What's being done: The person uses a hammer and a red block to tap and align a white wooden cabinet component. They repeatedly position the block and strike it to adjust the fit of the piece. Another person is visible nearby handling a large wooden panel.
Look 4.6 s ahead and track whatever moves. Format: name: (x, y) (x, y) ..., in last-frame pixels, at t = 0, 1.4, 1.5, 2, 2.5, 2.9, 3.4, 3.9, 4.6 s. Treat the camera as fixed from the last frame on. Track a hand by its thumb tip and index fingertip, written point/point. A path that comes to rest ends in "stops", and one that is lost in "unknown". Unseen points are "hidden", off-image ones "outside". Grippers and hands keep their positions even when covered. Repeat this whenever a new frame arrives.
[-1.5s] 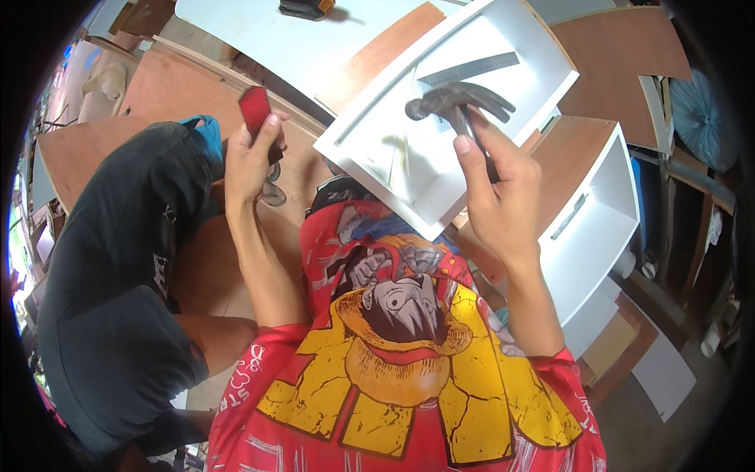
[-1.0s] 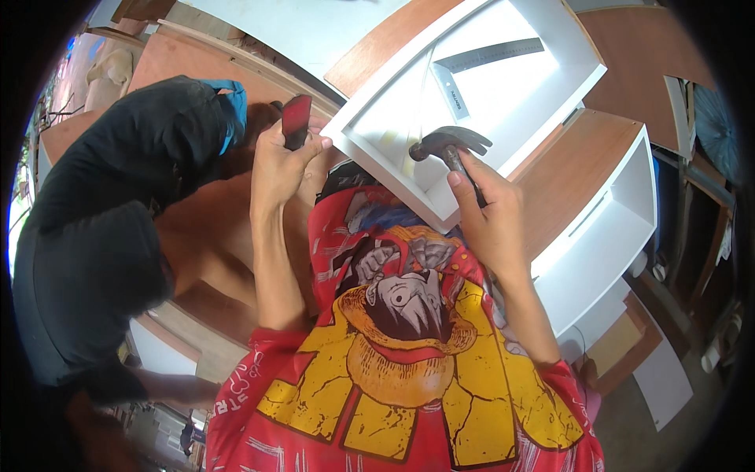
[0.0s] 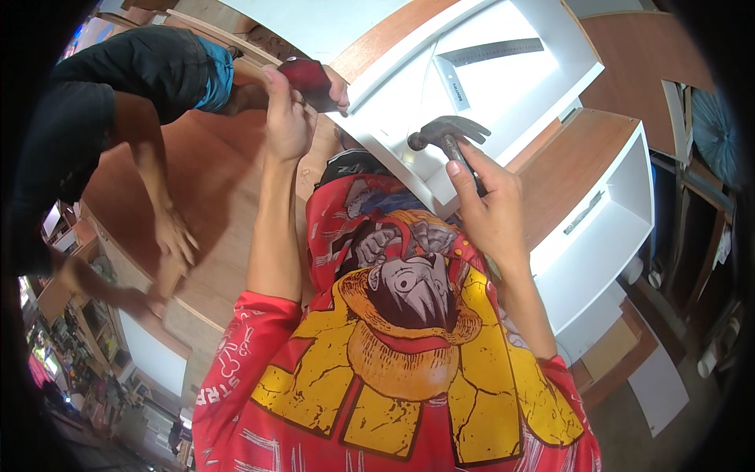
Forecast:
claw hammer with grey metal handle: (451, 144) (390, 56) (304, 34) (312, 52) (302, 61) outside (477, 110) (465, 135) (518, 148)
red-ended flat metal blade (chisel): (309, 83) (318, 81) (320, 86) (329, 91) (323, 96) (344, 94) (312, 103) (265, 112) (289, 108)
left hand: (253, 69)/(333, 97) (267, 67)/(338, 89) (271, 73)/(343, 84) (280, 82)/(351, 89) (270, 87)/(345, 92) (301, 83)/(359, 99) (334, 115)/(328, 97) (291, 109)/(285, 108) (320, 110)/(319, 103)
right hand: (455, 164)/(453, 145) (410, 106)/(397, 62) (358, 77)/(323, 30) (372, 93)/(339, 53) (367, 105)/(328, 66) (402, 45)/outside (484, 134)/(484, 111) (469, 158)/(471, 141) (516, 166)/(517, 148)

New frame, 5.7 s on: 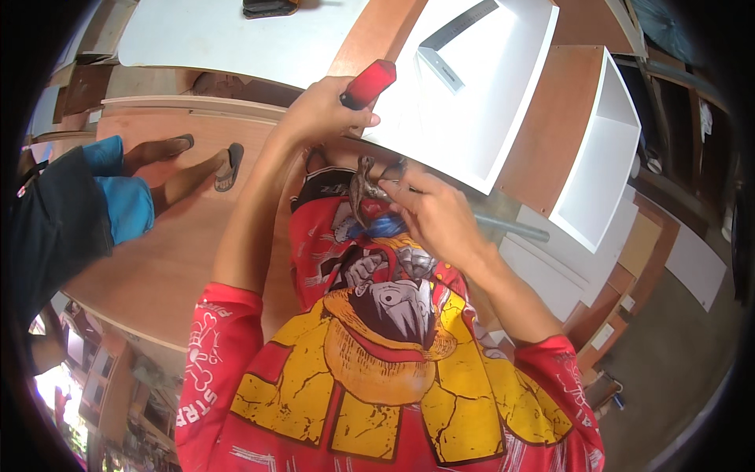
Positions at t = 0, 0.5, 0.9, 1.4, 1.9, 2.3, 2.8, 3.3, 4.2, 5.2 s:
claw hammer with grey metal handle: (375, 189) (382, 191) (375, 179) (360, 182) (355, 182) (366, 188) (419, 156) (330, 142) (352, 126) (396, 104)
red-ended flat metal blade (chisel): (363, 90) (371, 92) (360, 91) (348, 93) (339, 92) (332, 106) (293, 135) (268, 149) (268, 133) (269, 129)
left hand: (377, 122)/(363, 110) (380, 123)/(368, 110) (374, 121)/(362, 107) (361, 122)/(349, 107) (357, 120)/(343, 111) (348, 130)/(336, 119) (324, 131)/(319, 129) (299, 142)/(299, 134) (284, 127)/(289, 122) (275, 140)/(273, 124)
right hand: (403, 202)/(389, 180) (408, 196)/(396, 176) (400, 190)/(387, 174) (386, 195)/(373, 177) (385, 199)/(367, 172) (396, 202)/(382, 178) (423, 171)/(422, 158) (354, 155)/(335, 125) (376, 134)/(371, 121) (414, 107)/(395, 95)

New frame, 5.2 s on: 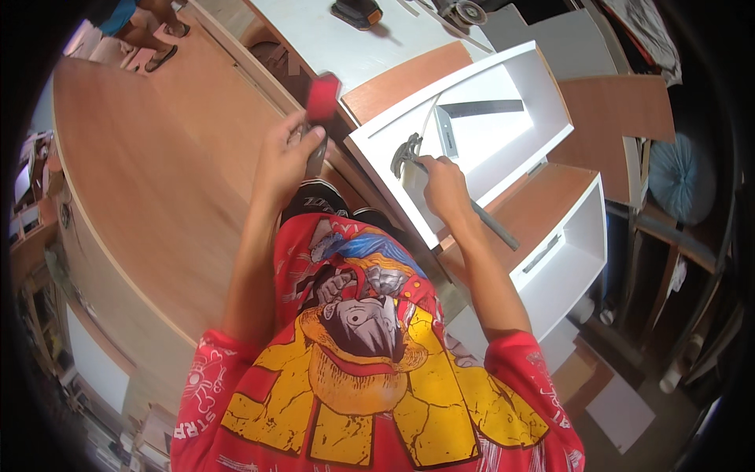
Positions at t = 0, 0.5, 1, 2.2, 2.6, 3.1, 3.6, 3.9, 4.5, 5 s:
claw hammer with grey metal handle: (422, 165) (453, 187) (453, 187) (453, 187) (453, 187) (453, 187) (453, 187) (453, 187) (453, 187) (422, 178)
red-ended flat metal blade (chisel): (319, 118) (368, 198) (342, 203) (357, 205) (353, 206) (356, 210) (361, 209) (342, 207) (328, 155) (302, 153)
left hand: (318, 130)/(323, 117) (316, 172)/(292, 151) (344, 196)/(356, 208) (359, 193)/(368, 196) (355, 192)/(365, 194) (358, 193)/(369, 200) (366, 187)/(377, 197) (340, 179)/(357, 197) (346, 161)/(352, 161) (328, 151)/(327, 146)
right hand: (432, 176)/(422, 158) (392, 241)/(389, 225) (419, 164)/(419, 146) (386, 167)/(377, 171) (384, 170)/(373, 173) (389, 169)/(376, 172) (403, 161)/(394, 143) (407, 160)/(395, 144) (472, 170)/(476, 157) (425, 188)/(429, 184)

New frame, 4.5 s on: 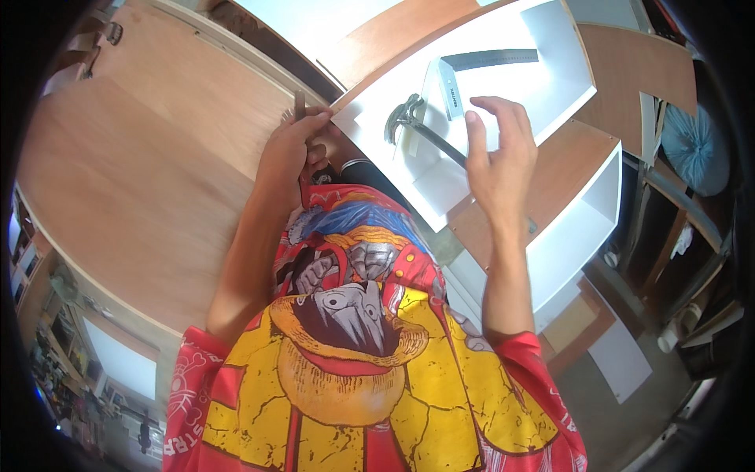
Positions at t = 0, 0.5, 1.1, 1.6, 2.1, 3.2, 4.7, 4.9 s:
claw hammer with grey metal handle: (453, 153) (412, 127) (515, 193) (540, 228) (525, 221) (409, 230) (380, 227) (386, 215)
red-ended flat metal blade (chisel): (300, 112) (270, 114) (233, 107) (242, 107) (322, 148) (357, 155) stops
left hand: (321, 117)/(328, 115) (299, 107)/(297, 101) (265, 97)/(263, 89) (271, 104)/(269, 84) (321, 152)/(349, 142) (359, 165)/(383, 154) (348, 160)/(385, 155) (349, 159)/(385, 156)
right hand: (471, 118)/(475, 103) (417, 136)/(420, 130) (493, 197)/(486, 183) (518, 232)/(513, 218) (503, 230)/(500, 217) (406, 248)/(413, 225) (388, 246)/(387, 227) (395, 236)/(393, 214)

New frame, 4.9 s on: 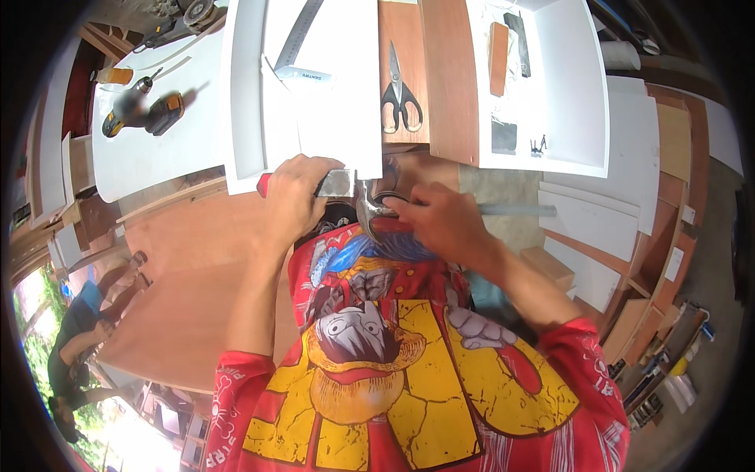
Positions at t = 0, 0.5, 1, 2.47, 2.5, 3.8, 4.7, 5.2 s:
claw hammer with grey metal handle: (380, 209) (395, 221) (409, 239) (424, 189) (426, 188) (557, 112) (542, 145) (542, 145)
red-ended flat metal blade (chisel): (323, 183) (335, 194) (356, 195) (351, 174) (353, 173) (357, 175) (308, 224) (390, 218)
left hand: (318, 193)/(337, 165) (328, 198)/(348, 169) (342, 201)/(363, 172) (349, 180)/(362, 157) (350, 179)/(362, 157) (367, 182)/(361, 161) (308, 239)/(309, 187) (340, 221)/(335, 180)
right hand: (413, 217)/(391, 201) (439, 231)/(411, 211) (451, 249)/(424, 222) (439, 210)/(438, 177) (439, 210)/(439, 176) (560, 115)/(557, 103) (499, 88)/(493, 67) (427, 263)/(425, 220)

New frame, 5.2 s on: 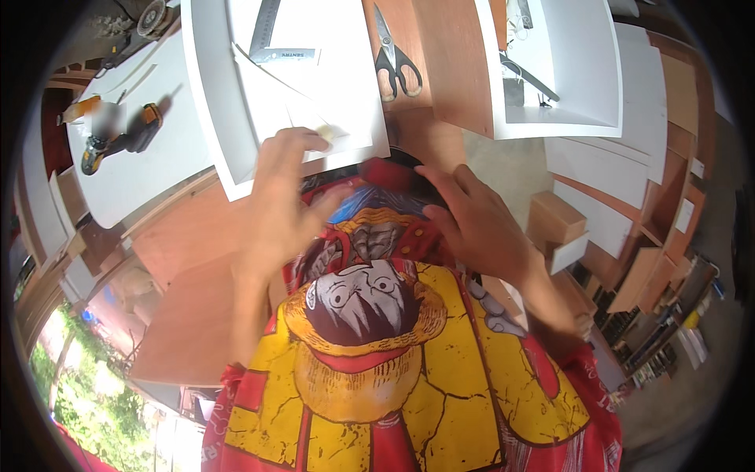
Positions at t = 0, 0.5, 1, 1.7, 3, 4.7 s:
red-ended flat metal blade (chisel): (389, 176) (382, 188) (411, 175) (405, 150) (413, 170) (386, 208)
left hand: (338, 190)/(324, 150) (372, 200)/(360, 188) (414, 245)/(393, 241) (370, 164)/(359, 147) (406, 185)/(360, 148) (389, 213)/(337, 185)
right hand: (435, 214)/(425, 171) (417, 229)/(413, 176) (417, 177)/(425, 158) (431, 160)/(411, 141) (415, 181)/(410, 150) (390, 223)/(390, 195)

